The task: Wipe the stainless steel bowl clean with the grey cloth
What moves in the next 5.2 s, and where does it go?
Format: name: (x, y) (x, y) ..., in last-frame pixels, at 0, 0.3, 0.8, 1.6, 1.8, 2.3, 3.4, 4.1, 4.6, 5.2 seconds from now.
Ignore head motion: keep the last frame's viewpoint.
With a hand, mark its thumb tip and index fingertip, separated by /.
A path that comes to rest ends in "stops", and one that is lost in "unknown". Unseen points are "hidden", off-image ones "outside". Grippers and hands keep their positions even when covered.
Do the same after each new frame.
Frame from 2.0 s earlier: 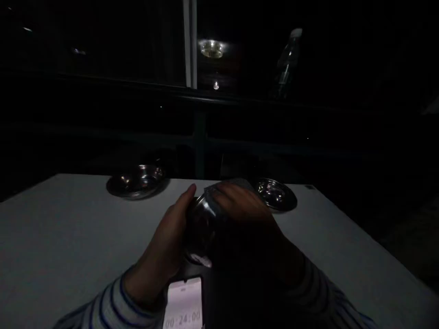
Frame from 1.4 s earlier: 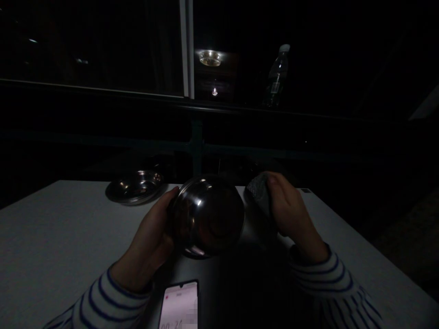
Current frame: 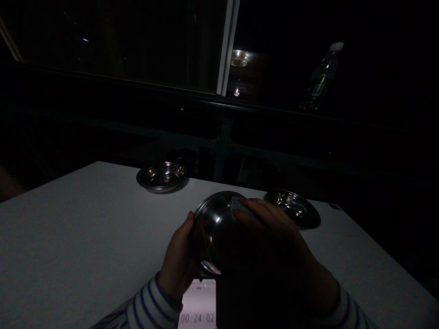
stainless steel bowl: (219, 233) (218, 237) (220, 239) (220, 243) (220, 242) (220, 241) (217, 238) (218, 232) (218, 231) (212, 225)
grey cloth: (238, 205) (227, 216) (221, 218) (224, 216) (216, 227) (217, 223) (210, 230) (219, 233) (213, 230) (215, 240)
left hand: (200, 213)/(216, 213) (201, 216)/(214, 221) (201, 218)/(215, 222) (202, 219)/(214, 225) (201, 219)/(213, 223) (201, 217)/(212, 224) (195, 218)/(207, 218) (191, 218)/(203, 216) (193, 217)/(203, 215) (185, 217)/(194, 212)
right hand: (246, 227)/(235, 213) (228, 240)/(221, 226) (225, 240)/(219, 229) (222, 239)/(219, 230) (221, 244)/(214, 236) (222, 241)/(216, 231) (220, 249)/(211, 239) (223, 255)/(210, 245) (221, 254)/(209, 242) (215, 257)/(208, 241)

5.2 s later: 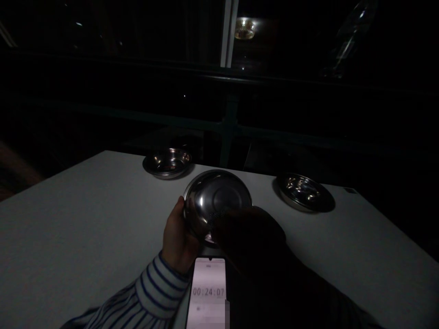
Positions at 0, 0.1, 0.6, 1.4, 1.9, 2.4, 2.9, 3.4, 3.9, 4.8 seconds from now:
stainless steel bowl: (217, 207) (222, 209) (218, 205) (215, 204) (220, 203) (216, 200) (213, 200) (216, 204) (212, 200) (209, 199)
left hand: (190, 199)/(199, 194) (195, 200)/(204, 196) (187, 197)/(198, 192) (186, 198)/(198, 192) (185, 196)/(196, 191) (184, 196)/(194, 191) (183, 195)/(193, 189) (186, 198)/(198, 190) (182, 196)/(193, 188) (177, 194)/(187, 189)
right hand: (222, 238)/(213, 222) (223, 237)/(212, 222) (221, 238)/(211, 222) (226, 235)/(212, 224) (219, 243)/(208, 229) (220, 240)/(209, 227) (218, 244)/(209, 232) (221, 237)/(211, 225) (221, 236)/(212, 226) unknown

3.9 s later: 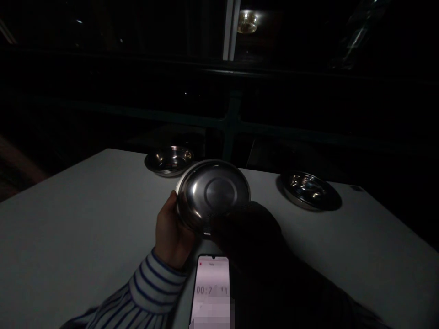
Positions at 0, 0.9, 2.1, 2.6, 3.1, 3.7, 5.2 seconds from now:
stainless steel bowl: (213, 198) (210, 197) (211, 199) (208, 197) (211, 200) (209, 198) (224, 214)
grey cloth: (221, 221) hidden (227, 219) (223, 221) (220, 222) (224, 219) (230, 198)
left hand: (182, 193)/(194, 185) (177, 192)/(187, 186) (178, 194)/(190, 187) (177, 193)/(188, 185) (180, 194)/(191, 187) (180, 193)/(191, 186) (199, 193)/(212, 197)

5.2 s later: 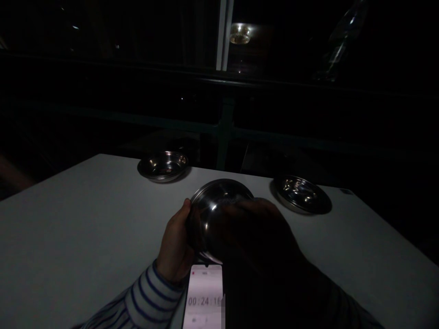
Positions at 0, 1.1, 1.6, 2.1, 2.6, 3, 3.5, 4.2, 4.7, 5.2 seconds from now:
grey cloth: (225, 205) hidden (239, 194) (240, 194) (231, 197) (226, 200) (236, 196) (249, 191) (238, 193) (224, 200)

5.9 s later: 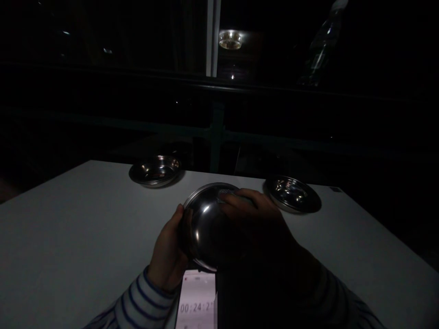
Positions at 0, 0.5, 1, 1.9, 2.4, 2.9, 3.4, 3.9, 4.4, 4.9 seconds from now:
stainless steel bowl: (213, 227) (206, 217) (214, 224) (201, 214) (206, 216) (202, 213) stops
grey cloth: (226, 196) (232, 193) (230, 193) (230, 197) (234, 193) (222, 209) (227, 204) (215, 220) (213, 221) (205, 229)
left hand: (185, 206)/(197, 204) (177, 205)/(188, 201) (181, 204)/(192, 202) (172, 205)/(183, 199) (173, 204)/(183, 198) unknown
right hand: (230, 217)/(222, 205) (237, 214)/(226, 202) (238, 213)/(226, 201) (239, 213)/(225, 204) (239, 214)/(227, 204) (234, 223)/(222, 215) (231, 225)/(220, 217) (222, 233)/(215, 230) (216, 239)/(208, 233) (207, 245)/(198, 234)

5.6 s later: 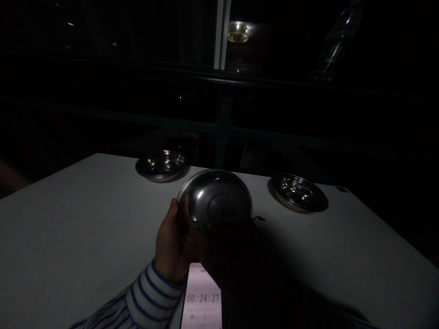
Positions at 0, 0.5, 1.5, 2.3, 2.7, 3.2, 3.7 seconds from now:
grey cloth: (198, 226) (213, 220) (216, 221) (226, 202) (228, 201) (215, 218) (217, 220)
left hand: (180, 199)/(195, 195) (175, 198)/(186, 189) (180, 198)/(193, 193) (183, 199)/(196, 196) (184, 199)/(197, 197) (182, 200)/(194, 196) (175, 197)/(187, 189)
right hand: (204, 256)/(195, 236) (215, 239)/(207, 227) (219, 241)/(205, 232) (230, 228)/(219, 218) (227, 230)/(218, 219) (218, 237)/(208, 228) (224, 240)/(214, 234)

